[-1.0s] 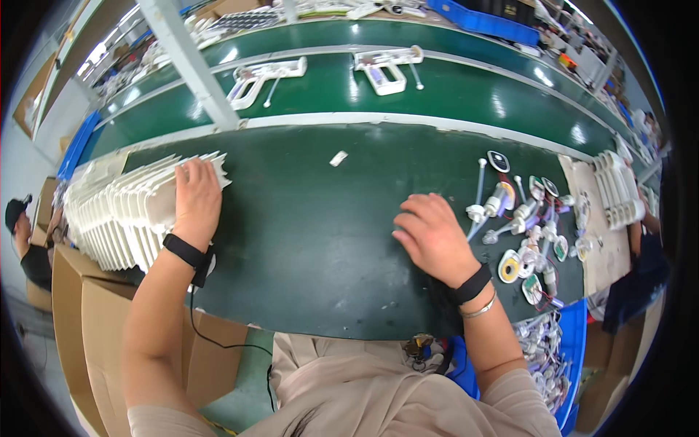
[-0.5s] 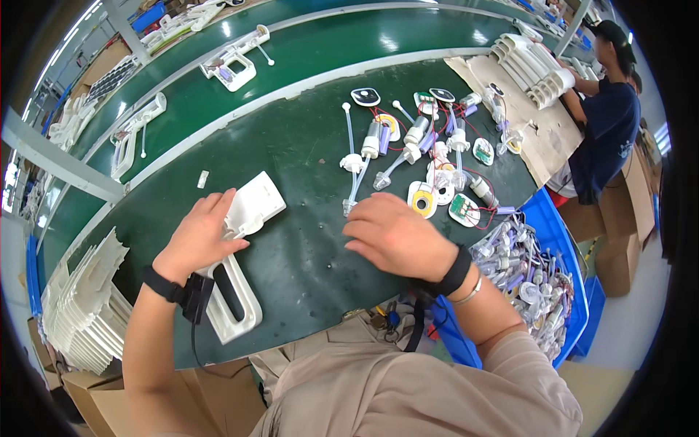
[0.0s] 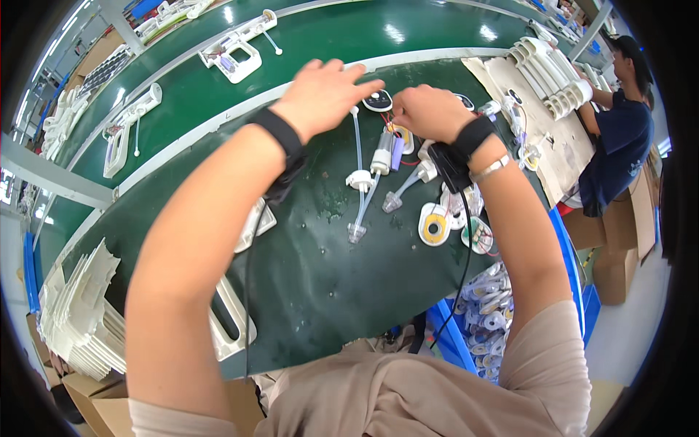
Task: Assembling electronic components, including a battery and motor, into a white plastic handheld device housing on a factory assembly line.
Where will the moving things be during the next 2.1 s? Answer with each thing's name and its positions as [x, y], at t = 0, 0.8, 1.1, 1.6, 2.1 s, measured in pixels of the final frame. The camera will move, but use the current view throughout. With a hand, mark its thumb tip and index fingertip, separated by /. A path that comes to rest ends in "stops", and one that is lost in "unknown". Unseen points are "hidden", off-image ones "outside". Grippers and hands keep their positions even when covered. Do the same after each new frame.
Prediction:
wired motor, battery and circuit board assembly: [382, 153] [324, 138] [262, 167] [291, 238] [296, 268]
left hand: [341, 106]/[376, 84] [317, 7]/outside [231, 25]/[224, 13] [171, 188]/[202, 172] [202, 214]/[186, 165]
right hand: [399, 119]/[403, 114] [342, 144]/[390, 95] [269, 181]/[291, 134] [280, 257]/[278, 234] [275, 288]/[282, 263]

